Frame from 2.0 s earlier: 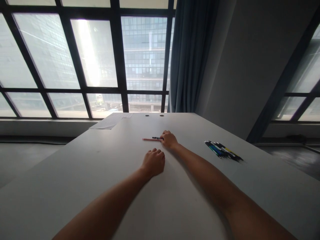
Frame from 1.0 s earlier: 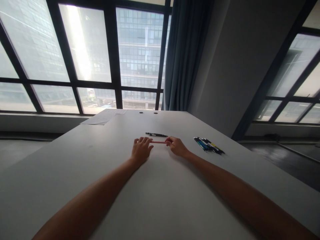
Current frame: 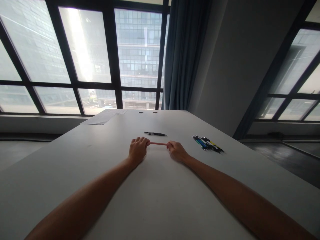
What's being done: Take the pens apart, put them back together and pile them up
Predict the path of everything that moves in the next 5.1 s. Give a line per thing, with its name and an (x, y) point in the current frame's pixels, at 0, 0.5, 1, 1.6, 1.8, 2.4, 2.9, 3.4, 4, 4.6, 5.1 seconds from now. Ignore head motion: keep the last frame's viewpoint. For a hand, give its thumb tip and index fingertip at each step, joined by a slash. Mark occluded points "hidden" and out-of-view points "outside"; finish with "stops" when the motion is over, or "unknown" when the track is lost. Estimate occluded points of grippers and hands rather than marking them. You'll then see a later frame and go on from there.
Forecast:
pink pen: (158, 143) (156, 143) (153, 147) (156, 147) (155, 147) (154, 145) (153, 148) stops
left hand: (149, 142)/(149, 143) (156, 147)/(158, 144) (156, 149)/(157, 150) (152, 149)/(155, 149) (155, 148)/(156, 147) (153, 145)/(155, 146) (151, 146)/(154, 148) (155, 148)/(154, 149) stops
right hand: (168, 144)/(167, 150) (165, 143)/(166, 150) (165, 150)/(165, 157) (167, 150)/(163, 149) (167, 149)/(164, 150) (163, 146)/(169, 151) (162, 150)/(169, 154) (161, 149)/(160, 149) (161, 147)/(160, 148) (162, 145)/(161, 151) (161, 146)/(161, 148)

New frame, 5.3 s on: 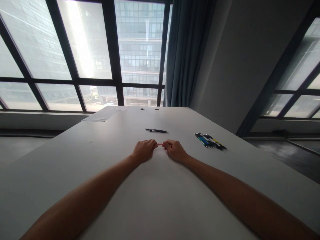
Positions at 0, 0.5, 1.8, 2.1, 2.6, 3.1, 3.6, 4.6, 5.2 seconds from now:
pink pen: (152, 145) (152, 144) (150, 144) (150, 144) (150, 145) (149, 144) (149, 144) (146, 144) (142, 144)
small pink pen tip: hidden (165, 144) (170, 140) (171, 139) (176, 139) stops
left hand: (157, 145)/(155, 146) (156, 145)/(155, 146) (156, 144)/(154, 145) (156, 144)/(154, 145) (156, 144)/(154, 145) (156, 145)/(154, 145) (156, 144)/(154, 145) (150, 148)/(161, 141) (156, 146)/(155, 146)
right hand: (163, 142)/(163, 147) (164, 144)/(163, 145) (168, 140)/(170, 140) (171, 139)/(171, 139) (179, 141)/(176, 141) (178, 141)/(175, 140) (177, 140)/(174, 137) (166, 143)/(165, 144) (165, 145)/(164, 145)

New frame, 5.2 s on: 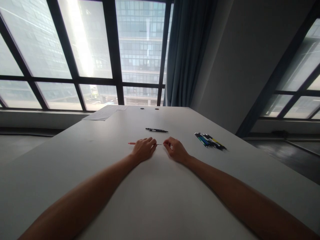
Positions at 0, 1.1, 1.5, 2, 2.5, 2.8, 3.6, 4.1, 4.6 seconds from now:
thin ink refill: (160, 144) hidden hidden (159, 146) (159, 146) (159, 145) (161, 142) (163, 140) (170, 134)
left hand: (156, 145)/(155, 145) (159, 148)/(158, 148) (159, 148)/(157, 148) (156, 146)/(155, 147) (156, 146)/(155, 148) (157, 146)/(156, 147) (155, 144)/(154, 144) (152, 142)/(151, 142) (150, 142)/(150, 142)
right hand: (165, 144)/(164, 145) (162, 147)/(162, 149) (162, 147)/(162, 148) (175, 140)/(175, 141) (174, 141)/(174, 141) (163, 146)/(162, 145) (169, 141)/(167, 142) (173, 139)/(172, 139) (175, 137)/(175, 139)

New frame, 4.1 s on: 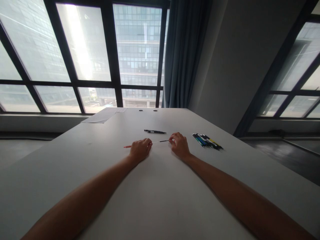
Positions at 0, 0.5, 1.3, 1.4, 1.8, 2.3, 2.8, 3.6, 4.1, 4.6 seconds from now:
pink pen: (138, 145) (136, 145) (138, 147) (138, 147) (138, 146) (139, 147) (140, 147) (142, 143) (143, 147) (144, 148)
thin ink refill: (162, 141) (168, 135) (162, 145) (162, 145) (162, 145) (162, 144) (162, 144) (160, 143) (159, 143) (158, 145)
left hand: (150, 143)/(150, 144) (149, 143)/(148, 144) (148, 149)/(154, 144) (145, 147)/(151, 143) (146, 147)/(148, 146) (149, 144)/(149, 145) (150, 144)/(150, 145) (149, 139)/(151, 138) (154, 146)/(153, 145) (155, 147)/(155, 146)
right hand: (171, 140)/(170, 141) (173, 138)/(173, 140) (171, 145)/(170, 145) (172, 143)/(170, 144) (167, 146)/(166, 146) (168, 144)/(167, 145) (168, 143)/(167, 145) (171, 143)/(171, 144) (164, 142)/(164, 144) (162, 144)/(161, 145)

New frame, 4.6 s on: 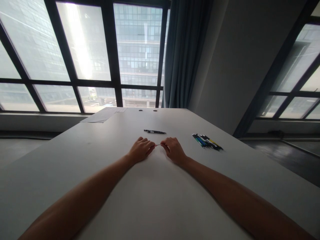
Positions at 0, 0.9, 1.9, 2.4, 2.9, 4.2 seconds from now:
small pink pen tip: hidden hidden (174, 141) (162, 143) (161, 144) (159, 147)
right hand: (162, 144)/(161, 145) (161, 147)/(159, 148) (174, 141)/(173, 142) (164, 143)/(162, 143) (163, 144)/(161, 144) (160, 147)/(157, 148)

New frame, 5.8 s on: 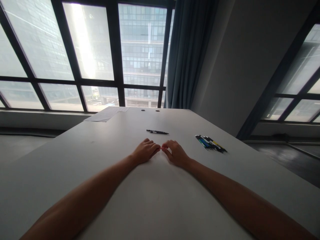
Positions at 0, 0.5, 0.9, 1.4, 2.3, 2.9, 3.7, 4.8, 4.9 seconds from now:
pink pen: (150, 149) (150, 149) (150, 149) (158, 146) (166, 146) (171, 147) (172, 147) (176, 144) (176, 144)
right hand: (162, 149)/(162, 149) (163, 148)/(163, 150) (162, 148)/(163, 150) (168, 142)/(167, 144) (164, 151)/(159, 148) (161, 156)/(168, 157) (160, 155)/(167, 156) (168, 142)/(167, 146) (168, 143)/(167, 146)

